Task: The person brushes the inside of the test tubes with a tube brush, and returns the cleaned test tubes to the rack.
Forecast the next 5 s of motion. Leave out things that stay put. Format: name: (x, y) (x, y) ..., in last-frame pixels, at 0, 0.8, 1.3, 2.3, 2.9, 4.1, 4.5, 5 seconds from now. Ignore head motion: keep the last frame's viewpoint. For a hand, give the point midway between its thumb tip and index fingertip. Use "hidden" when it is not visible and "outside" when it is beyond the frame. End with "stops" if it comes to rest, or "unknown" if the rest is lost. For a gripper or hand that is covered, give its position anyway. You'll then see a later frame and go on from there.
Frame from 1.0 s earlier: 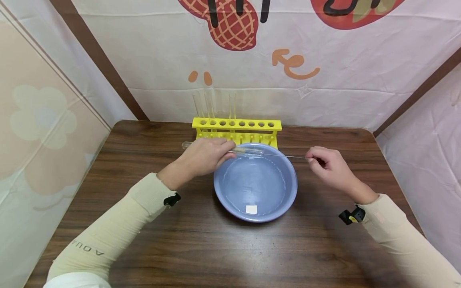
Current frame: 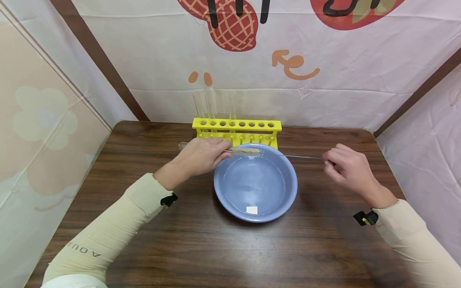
clear glass test tube: (220, 149) (216, 149) (215, 149) (212, 149) (211, 150) (203, 143) (205, 128) (203, 105)
wire-handled tube brush: (281, 155) (289, 156) (292, 156) (297, 156) (296, 158) (300, 167) (298, 174) (297, 176)
left hand: (220, 153) (216, 153) (215, 153) (211, 154) (211, 153) (204, 143) (200, 126) (201, 112)
right hand: (319, 162) (326, 161) (331, 162) (336, 162) (332, 166) (334, 178) (330, 184) (328, 185)

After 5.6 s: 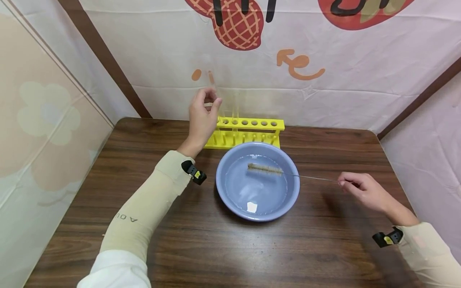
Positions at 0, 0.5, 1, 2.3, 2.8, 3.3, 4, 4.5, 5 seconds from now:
clear glass test tube: (213, 94) (219, 100) (221, 106) (223, 113) stops
clear glass test tube: (236, 114) (236, 114) (236, 114) (236, 114) (236, 114) (234, 113) (234, 106) (233, 95) (230, 100)
left hand: (210, 96) (220, 100) (216, 107) (218, 120) (225, 119) (225, 118) (226, 106) (226, 98) (223, 104)

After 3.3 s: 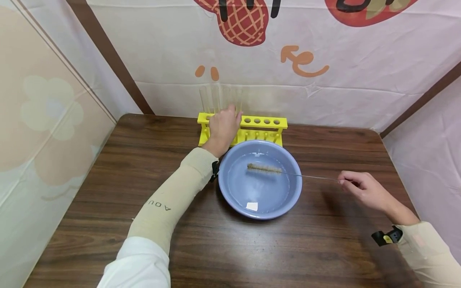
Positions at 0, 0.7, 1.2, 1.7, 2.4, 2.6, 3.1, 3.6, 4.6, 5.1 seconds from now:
clear glass test tube: (238, 110) (238, 103) (237, 91) (235, 97) (222, 120) (219, 124) (214, 133) (211, 141) (214, 146) (217, 147)
wire-handled tube brush: (299, 175) (299, 176) (300, 176) (300, 175) (301, 175) (300, 175) (302, 177) (304, 167) (306, 162) (306, 164)
left hand: (228, 115) (230, 103) (230, 95) (227, 100) (219, 118) (217, 123) (214, 131) (213, 140) (216, 148) (219, 149)
right hand: (330, 184) (331, 185) (331, 185) (332, 184) (332, 184) (332, 183) (336, 185) (343, 180) stops

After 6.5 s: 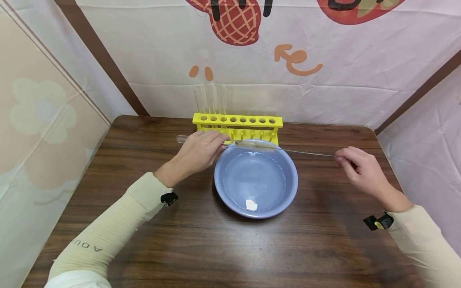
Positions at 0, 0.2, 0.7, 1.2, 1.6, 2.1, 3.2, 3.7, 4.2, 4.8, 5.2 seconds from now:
clear glass test tube: (217, 142) (217, 142) (218, 141) (219, 142) (225, 143) (229, 145) (231, 146) (231, 147) (230, 147) (225, 146) (223, 146)
wire-handled tube brush: (290, 150) (285, 150) (276, 148) (267, 147) (256, 147) (245, 147) (246, 147) (247, 148) (250, 149) (265, 150) (272, 150)
left hand: (218, 142) (218, 142) (221, 141) (222, 142) (226, 142) (230, 145) (234, 147) (232, 148) (232, 149) (225, 147) (223, 148)
right hand: (327, 160) (322, 159) (313, 157) (304, 155) (291, 155) (279, 155) (282, 160) (282, 158) (286, 157) (301, 157) (307, 157)

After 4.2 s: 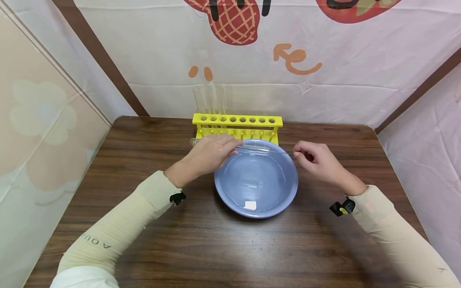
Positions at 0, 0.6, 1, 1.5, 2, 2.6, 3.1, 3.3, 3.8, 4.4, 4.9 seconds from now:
clear glass test tube: (230, 146) (224, 145) (223, 146) (222, 146) (221, 146) stops
wire-handled tube brush: (250, 149) (265, 149) (272, 150) (279, 151) (286, 153) (290, 154) (294, 155) (296, 156) (301, 157) (304, 157) (305, 157)
left hand: (231, 149) (224, 147) (222, 148) (221, 148) (220, 148) (218, 149) stops
right hand: (286, 156) (300, 156) (307, 156) (314, 157) (321, 158) (326, 158) (333, 159) (335, 160) (343, 160) (348, 158) (347, 159)

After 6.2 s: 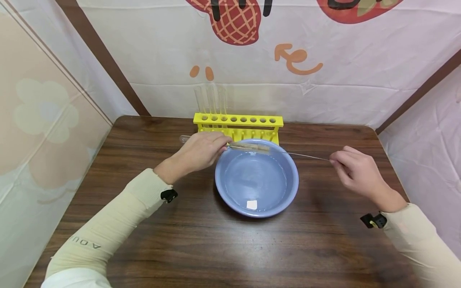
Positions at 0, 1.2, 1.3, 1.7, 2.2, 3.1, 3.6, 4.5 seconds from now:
clear glass test tube: (220, 143) (228, 145) (230, 145) (230, 143) (232, 144) (228, 145) (224, 145) (222, 146)
wire-handled tube brush: (287, 153) (249, 147) (247, 147) (245, 145) (246, 146) (252, 149) (266, 150) (281, 153)
left hand: (220, 145) (230, 147) (231, 147) (231, 145) (232, 147) (228, 148) (225, 147) (221, 148)
right hand: (321, 161) (281, 154) (280, 154) (278, 154) (284, 158) (289, 156) (303, 157) (318, 156)

